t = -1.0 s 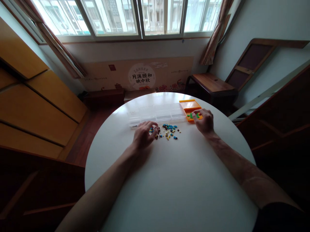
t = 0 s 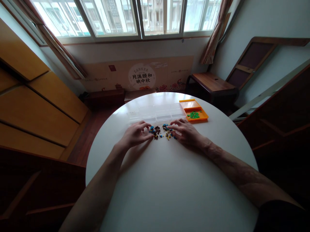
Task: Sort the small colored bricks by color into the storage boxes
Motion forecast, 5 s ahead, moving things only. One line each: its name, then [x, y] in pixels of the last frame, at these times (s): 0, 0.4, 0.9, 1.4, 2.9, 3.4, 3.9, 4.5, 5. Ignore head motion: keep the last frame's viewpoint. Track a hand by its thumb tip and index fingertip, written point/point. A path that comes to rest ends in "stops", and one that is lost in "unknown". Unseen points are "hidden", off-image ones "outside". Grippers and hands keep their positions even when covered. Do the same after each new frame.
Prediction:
small green brick: hidden hidden [171, 130] [185, 115] hidden hidden hidden hidden hidden
small blue brick: hidden hidden hidden hidden hidden hidden [171, 128] [178, 114] [177, 117]
left hand: [152, 135]/[151, 129] [152, 135]/[152, 130] [152, 135]/[151, 130] [152, 135]/[151, 129] [154, 133]/[156, 134] [154, 131]/[155, 129] stops
right hand: [172, 132]/[166, 128] [172, 133]/[168, 132] [173, 132]/[171, 133] [187, 115]/[186, 116] [172, 128]/[172, 127] [171, 126]/[171, 127] [172, 128]/[171, 128] [180, 114]/[178, 114] [178, 126]/[177, 126]

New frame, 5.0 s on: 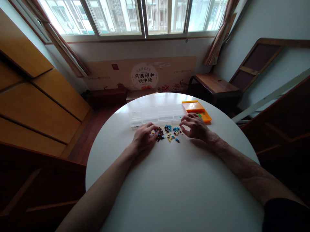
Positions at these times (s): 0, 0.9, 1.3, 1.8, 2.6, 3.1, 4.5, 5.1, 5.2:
small blue brick: hidden hidden hidden hidden hidden [174, 130] [174, 130] [185, 115] [177, 115]
right hand: [181, 128]/[179, 128] [184, 117]/[183, 115] [180, 130]/[177, 132] [178, 132]/[177, 133] [175, 134]/[176, 134] [175, 134]/[176, 134] [176, 131]/[174, 129] [185, 114]/[185, 113] [185, 115]/[184, 114]

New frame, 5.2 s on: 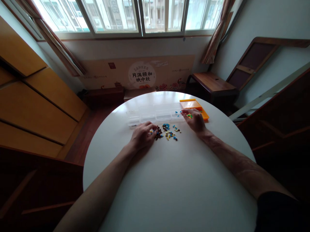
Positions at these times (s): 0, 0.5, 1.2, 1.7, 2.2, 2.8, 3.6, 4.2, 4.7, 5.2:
small blue brick: hidden [174, 127] [179, 116] [178, 115] [178, 115] hidden hidden hidden hidden hidden
small blue brick: hidden hidden hidden hidden [175, 128] [181, 114] hidden hidden hidden hidden
small blue brick: hidden hidden hidden hidden hidden [158, 132] [163, 129] [178, 114] hidden hidden
small blue brick: hidden hidden hidden hidden hidden hidden hidden hidden [154, 128] [166, 130]
left hand: [156, 131]/[157, 130] [156, 132]/[157, 131] [156, 131]/[157, 131] [159, 135]/[160, 132] [158, 134]/[159, 133] [157, 133]/[156, 133] [164, 131]/[163, 132] [153, 129]/[154, 127] [153, 129]/[153, 128] [166, 134]/[166, 133]
right hand: [183, 113]/[182, 112] [175, 127]/[174, 128] [181, 115]/[181, 116] [175, 126]/[176, 126] [176, 127]/[176, 128] [181, 114]/[181, 115] [165, 133]/[165, 131] [178, 115]/[179, 116] [179, 119]/[178, 118] [168, 135]/[166, 131]

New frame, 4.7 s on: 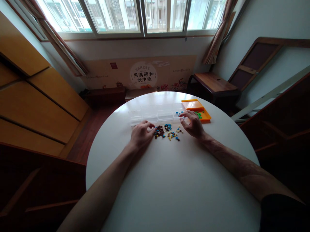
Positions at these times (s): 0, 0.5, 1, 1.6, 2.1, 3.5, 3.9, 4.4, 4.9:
small blue brick: [155, 128] [168, 130] [168, 131] [183, 113] hidden hidden hidden hidden hidden
small blue brick: hidden hidden hidden hidden [156, 129] [183, 115] hidden hidden hidden
small blue brick: hidden hidden hidden hidden hidden hidden [156, 131] [168, 131] [182, 113]
left hand: [155, 128]/[154, 128] [169, 134]/[168, 133] [169, 135]/[168, 134] [154, 129]/[156, 127] [156, 129]/[155, 129] [152, 136]/[154, 134] [155, 132]/[156, 132] [169, 135]/[165, 133] [165, 133]/[163, 133]
right hand: [181, 119]/[180, 119] [170, 135]/[168, 132] [170, 135]/[169, 134] [184, 114]/[183, 112] [180, 120]/[178, 119] [183, 115]/[184, 115] [181, 119]/[180, 119] [170, 134]/[169, 133] [183, 114]/[183, 114]

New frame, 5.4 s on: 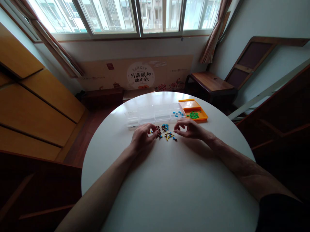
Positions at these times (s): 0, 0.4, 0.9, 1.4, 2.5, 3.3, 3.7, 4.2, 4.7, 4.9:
small blue brick: [174, 138] [173, 136] [178, 115] hidden hidden hidden hidden hidden hidden hidden
small blue brick: hidden hidden hidden hidden [163, 132] [167, 134] [166, 134] [171, 126] [179, 115] hidden
left hand: [157, 132]/[155, 132] [158, 133]/[156, 132] [158, 133]/[156, 132] [160, 135]/[160, 134] [162, 135]/[163, 135] [167, 137]/[166, 137] [167, 137]/[165, 138] [161, 132]/[161, 133] [157, 138]/[159, 135] [155, 138]/[157, 135]
right hand: [175, 132]/[177, 133] [175, 138]/[174, 139] [178, 116]/[179, 116] [174, 124]/[173, 124] [170, 134]/[169, 133] [169, 137]/[168, 136] [168, 138]/[167, 137] [172, 127]/[172, 127] [180, 116]/[179, 115] [179, 118]/[178, 117]

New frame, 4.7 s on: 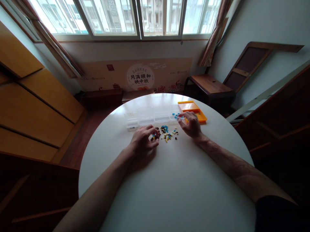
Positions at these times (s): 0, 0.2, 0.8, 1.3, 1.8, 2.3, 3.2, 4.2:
left hand: [156, 140]/[158, 137] [154, 140]/[156, 136] [151, 138]/[153, 136] [151, 136]/[152, 136] [152, 135]/[152, 135] [153, 134]/[152, 134] [153, 133]/[152, 135] [166, 133]/[163, 132]
right hand: [179, 118]/[179, 117] [179, 120]/[177, 119] [178, 121]/[177, 122] [178, 121]/[177, 123] [177, 122]/[176, 124] [177, 122]/[175, 124] [176, 124]/[175, 126] [165, 138]/[167, 135]

